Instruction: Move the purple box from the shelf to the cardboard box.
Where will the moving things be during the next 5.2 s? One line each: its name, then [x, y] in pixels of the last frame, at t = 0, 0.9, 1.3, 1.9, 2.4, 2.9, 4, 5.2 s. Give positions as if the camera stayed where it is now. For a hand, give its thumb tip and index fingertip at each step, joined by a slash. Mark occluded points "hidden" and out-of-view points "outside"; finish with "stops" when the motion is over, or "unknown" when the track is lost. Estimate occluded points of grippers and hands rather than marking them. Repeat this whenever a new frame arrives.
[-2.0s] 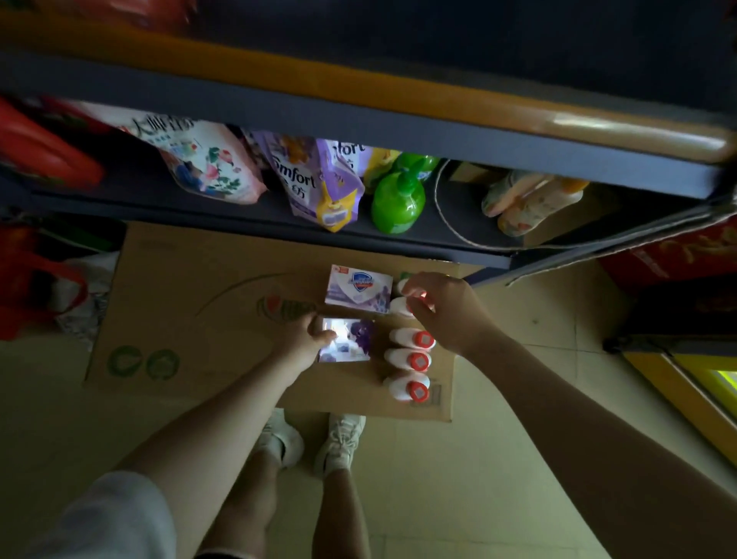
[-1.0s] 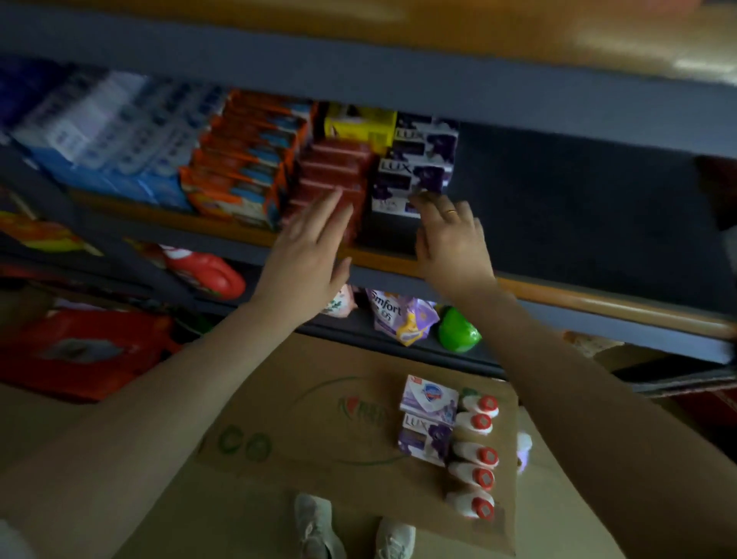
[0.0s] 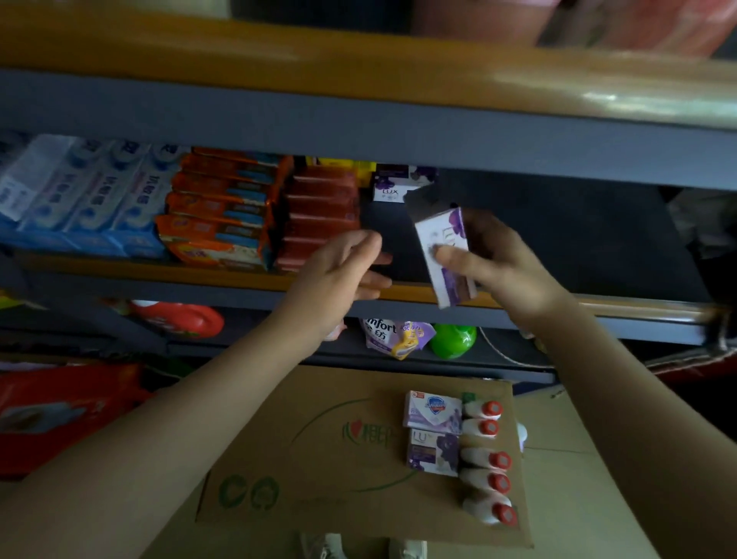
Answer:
purple and white Lux soap box: [442, 248] [452, 400] [420, 454] [434, 451] [442, 455] stops
purple and white Lux soap box: [403, 184] [403, 184] [403, 184] [403, 184] [403, 184] [403, 184] [417, 324] [431, 468]
left hand: [375, 239]/[386, 235] [431, 396]/[458, 366] [412, 462]/[399, 438] [418, 446]/[405, 431] [382, 315]/[368, 262] [359, 302]/[346, 216] [406, 293]/[408, 308] [420, 470]/[403, 446]
right hand: [422, 255]/[433, 224] [502, 439]/[491, 403] [500, 437]/[491, 426] [498, 435]/[488, 432] [476, 280]/[454, 274] [433, 216]/[415, 171] [416, 371]/[419, 295] [511, 419]/[498, 418]

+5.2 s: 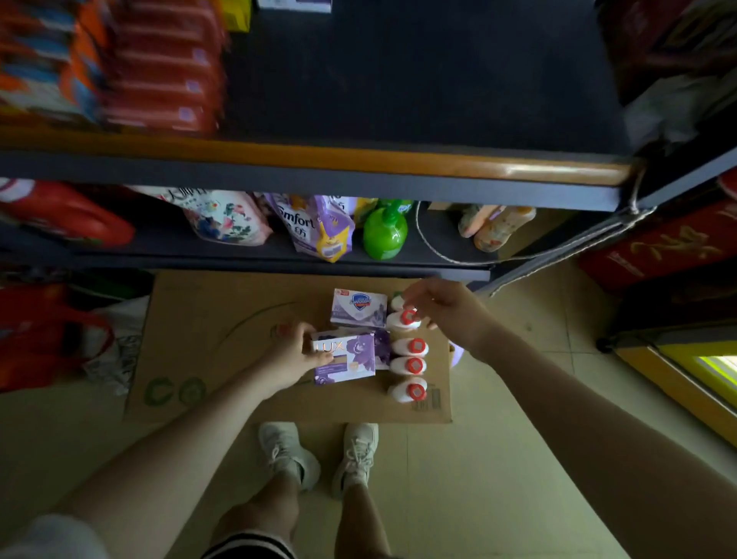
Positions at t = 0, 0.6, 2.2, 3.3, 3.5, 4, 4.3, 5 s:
purple and white Lux soap box: [344, 356] [366, 347] [365, 345] [365, 345] [365, 345] [365, 345] hidden hidden
purple and white Lux soap box: [295, 5] hidden [293, 35] [319, 260] [334, 316] [354, 363] [365, 351] [363, 350]
left hand: [332, 357]/[318, 337] [343, 316]/[337, 304] [238, 138]/[196, 10] [304, 271]/[302, 241] [316, 321]/[325, 291] [346, 348]/[336, 328] [347, 335]/[340, 334] [208, 161]/[188, 102]
right hand: [416, 300]/[404, 300] [414, 290]/[401, 290] [299, 71]/[333, 22] [369, 248]/[366, 218] [375, 298]/[353, 287] [425, 302]/[415, 301] [424, 312]/[409, 311] [299, 144]/[274, 145]

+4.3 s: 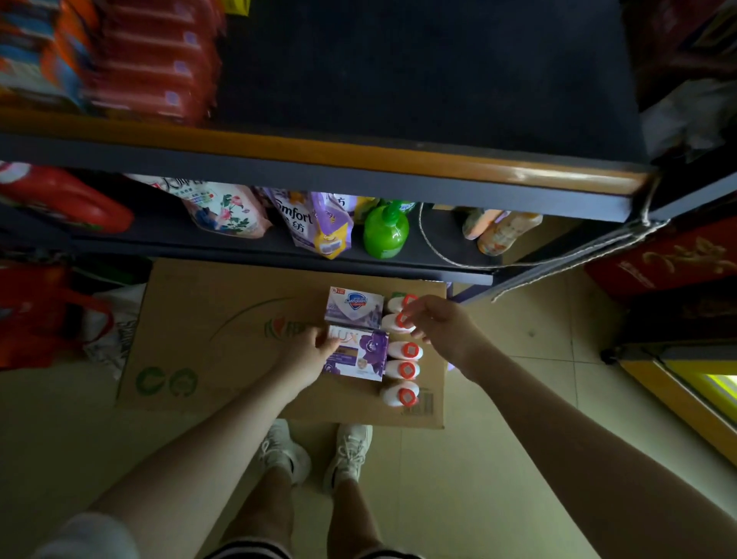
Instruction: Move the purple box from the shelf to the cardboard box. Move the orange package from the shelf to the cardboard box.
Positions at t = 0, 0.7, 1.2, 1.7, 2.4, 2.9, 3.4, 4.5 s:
orange wrapped soap bar: [147, 98] [147, 98] [147, 98] [239, 113] [88, 174] [178, 249] [238, 306] [290, 288]
left hand: [338, 336]/[333, 334] [192, 153]/[173, 90] [103, 142]/[39, 10] [91, 128]/[44, 19] [88, 183]/[48, 81] [143, 210]/[167, 186] [224, 290]/[247, 344] [285, 301]/[279, 278]
right hand: [418, 317]/[402, 315] [287, 140]/[258, 140] [189, 138]/[158, 101] [234, 124]/[249, 93] [150, 197]/[153, 176] [228, 232]/[234, 232] [246, 297]/[268, 276] [309, 269]/[304, 270]

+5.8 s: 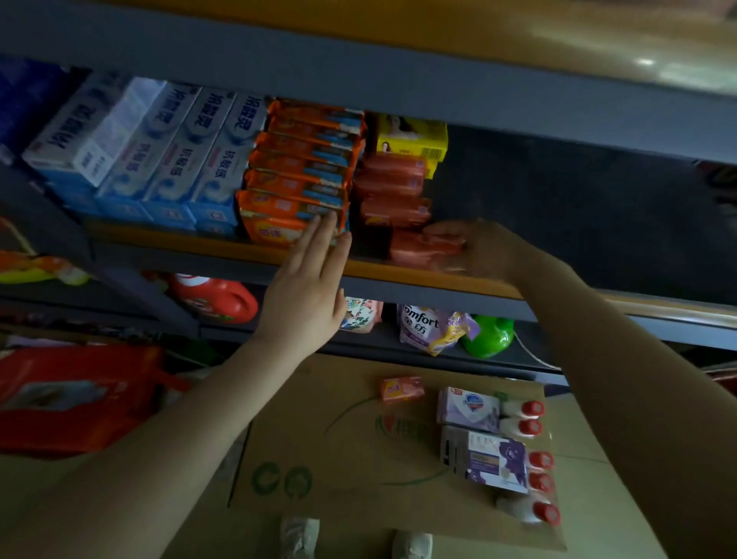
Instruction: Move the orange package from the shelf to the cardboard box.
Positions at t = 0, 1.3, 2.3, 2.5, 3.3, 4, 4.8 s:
orange wrapped soap bar: [426, 249] [419, 336] [399, 413] stops
orange wrapped soap bar: [395, 211] [395, 211] hidden hidden [381, 211] [389, 288] [375, 375]
left hand: [337, 291]/[339, 238] [390, 323]/[399, 326] [394, 409]/[382, 404] [393, 403]/[382, 393] [334, 277]/[328, 211] [374, 288]/[371, 229] [256, 448]/[263, 425]
right hand: [430, 267]/[423, 230] [454, 335]/[450, 349] [444, 380]/[445, 387] [453, 382]/[450, 388] [395, 223]/[385, 184] [385, 293]/[373, 276] [362, 401]/[372, 361]

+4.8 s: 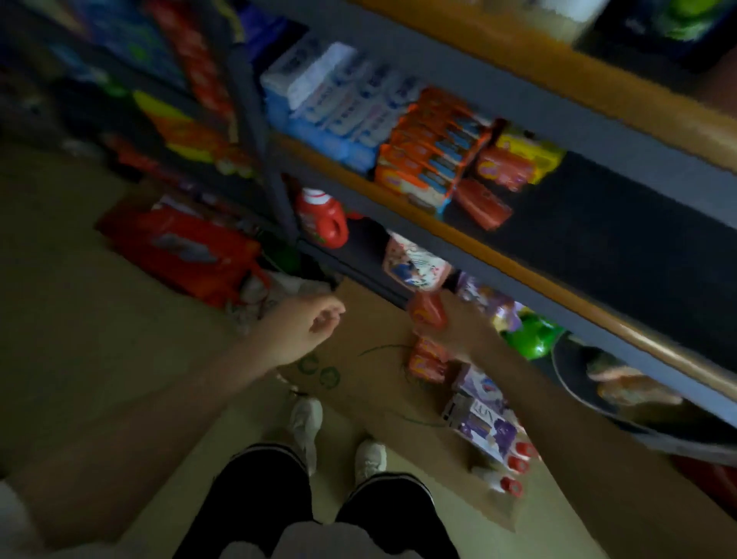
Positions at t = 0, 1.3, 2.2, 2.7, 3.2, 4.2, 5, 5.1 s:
orange wrapped soap bar: [428, 311] outside outside outside outside hidden hidden hidden
left hand: [341, 315]/[346, 306] outside outside outside outside outside outside outside
right hand: [413, 323]/[429, 303] outside outside outside outside outside outside outside

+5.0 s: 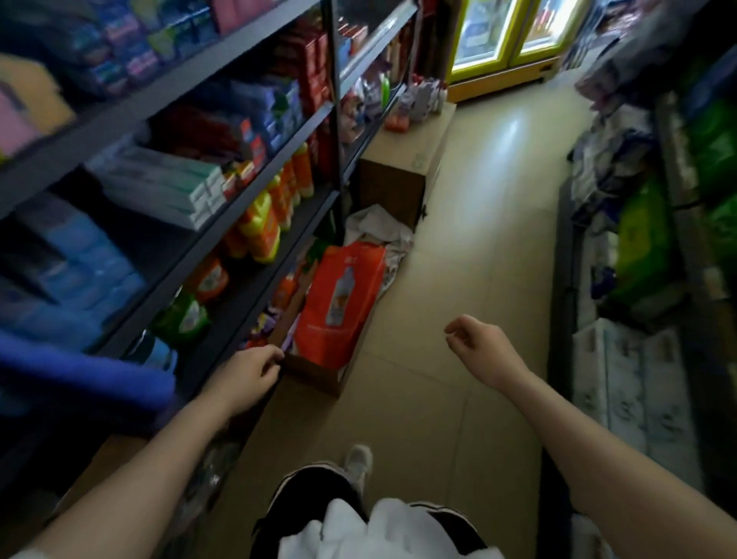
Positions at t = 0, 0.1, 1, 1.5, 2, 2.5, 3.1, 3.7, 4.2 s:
orange wrapped soap bar: hidden hidden [359, 31] [359, 31] [359, 31] [354, 36] [385, 10] [406, 34] [408, 60]
left hand: [277, 364]/[284, 356] [309, 307]/[315, 302] [416, 99]/[415, 100] [408, 21]/[406, 22] [372, 27]/[361, 23] [364, 58]/[350, 42] [378, 32]/[360, 17] [399, 41]/[396, 38] [406, 58]/[402, 61]
right hand: [448, 336]/[446, 333] [459, 300]/[458, 299] [483, 71]/[479, 74] [455, 41]/[454, 45] [401, 21]/[398, 25] [357, 38]/[346, 33] [389, 18]/[377, 13] [404, 17]/[406, 38] [410, 56]/[413, 62]

